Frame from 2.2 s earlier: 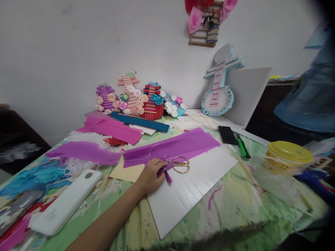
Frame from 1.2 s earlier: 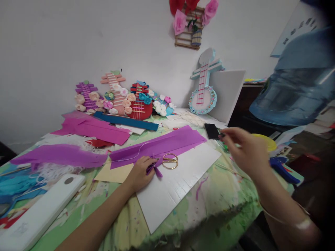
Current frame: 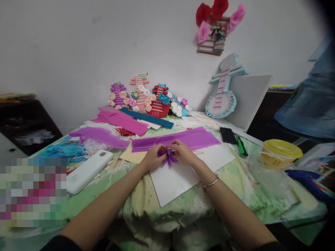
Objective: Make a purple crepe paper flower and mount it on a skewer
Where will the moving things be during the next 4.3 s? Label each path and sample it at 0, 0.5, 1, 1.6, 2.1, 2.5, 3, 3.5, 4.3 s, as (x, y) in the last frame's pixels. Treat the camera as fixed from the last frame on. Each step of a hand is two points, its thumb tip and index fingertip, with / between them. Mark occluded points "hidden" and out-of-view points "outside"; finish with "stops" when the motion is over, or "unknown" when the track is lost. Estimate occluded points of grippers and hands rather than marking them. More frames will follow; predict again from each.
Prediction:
purple crepe paper flower: (170, 156) (171, 159) (167, 161) (165, 163) stops
left hand: (166, 154)/(168, 150) (167, 156)/(169, 156) (165, 156)/(168, 157) (168, 155)/(165, 147) (168, 154)/(166, 149) (171, 156)/(171, 151) (171, 157)/(171, 152) (171, 158)/(171, 151) (171, 157)/(170, 148)
right hand: (175, 152)/(168, 150) (171, 154)/(170, 158) (171, 158)/(168, 160) (170, 158)/(168, 160) (169, 157)/(167, 158) (172, 153)/(168, 149) (172, 153)/(169, 151) stops

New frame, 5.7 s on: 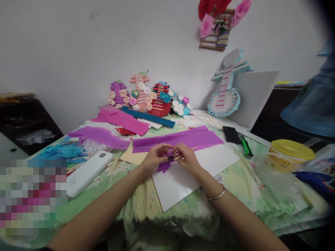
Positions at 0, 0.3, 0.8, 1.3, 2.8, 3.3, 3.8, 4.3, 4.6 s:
right hand: (176, 156)/(173, 154) (175, 155)/(174, 152) (175, 157)/(173, 157) (175, 154)/(173, 155) (177, 158)/(172, 151) (176, 159)/(171, 153) (175, 159)/(170, 152) (178, 151)/(172, 145) (176, 153)/(169, 149)

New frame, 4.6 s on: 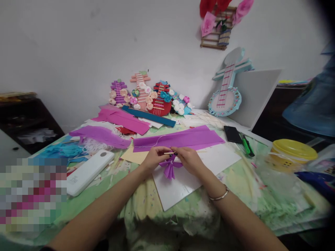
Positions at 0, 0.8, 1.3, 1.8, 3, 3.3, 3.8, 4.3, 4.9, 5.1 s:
purple crepe paper flower: (171, 165) (170, 164) (170, 165) (170, 166) (169, 161) (172, 160) (173, 158) (173, 157) (173, 155) (171, 154)
left hand: (173, 156)/(173, 151) (173, 156)/(174, 152) (173, 157)/(173, 153) (174, 159)/(170, 149) (174, 159)/(172, 155) (174, 156)/(171, 154) (174, 156)/(168, 154) (172, 155)/(167, 154) (171, 154)/(167, 152) (171, 153)/(165, 152)
right hand: (177, 153)/(170, 148) (177, 153)/(170, 149) (177, 153)/(170, 150) (174, 156)/(171, 150) (177, 155)/(172, 153) (177, 154)/(174, 151) (179, 154)/(175, 146) (180, 151)/(177, 146) (177, 151)/(176, 151) (177, 150)/(176, 151)

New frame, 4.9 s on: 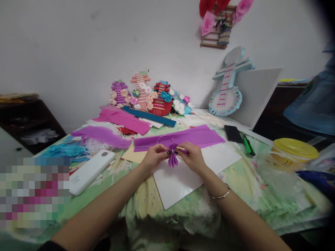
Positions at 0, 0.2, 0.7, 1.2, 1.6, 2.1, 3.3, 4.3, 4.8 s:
purple crepe paper flower: (173, 154) (171, 153) (173, 155) (170, 157) (171, 155) (170, 155) (168, 161) (166, 161) (168, 163)
thin wooden skewer: (186, 151) (186, 151) (185, 152) (184, 153) (183, 153) (183, 152) (181, 157) stops
right hand: (177, 150)/(176, 150) (178, 150)/(176, 150) (176, 151)/(175, 150) (177, 154)/(176, 151) (176, 155)/(175, 155) (177, 154)/(176, 155) (174, 157)/(170, 157) stops

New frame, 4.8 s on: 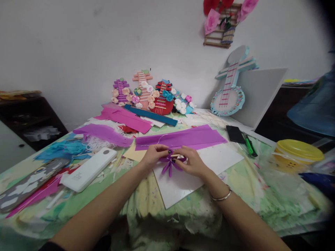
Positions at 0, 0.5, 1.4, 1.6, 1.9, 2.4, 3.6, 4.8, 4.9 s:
thin wooden skewer: (183, 155) (188, 153) stops
left hand: (173, 152)/(172, 150) (175, 156)/(176, 154) (172, 152)/(170, 157) (173, 152)/(174, 153) (173, 155)/(176, 153) (173, 157)/(177, 154) (171, 157)/(176, 155) stops
right hand: (176, 159)/(171, 156) (180, 153)/(173, 150) (177, 153)/(172, 152) (177, 152)/(178, 155) (178, 152)/(182, 158) (175, 153)/(180, 157) (175, 152)/(181, 153) (175, 155)/(181, 155) (175, 155)/(181, 155)

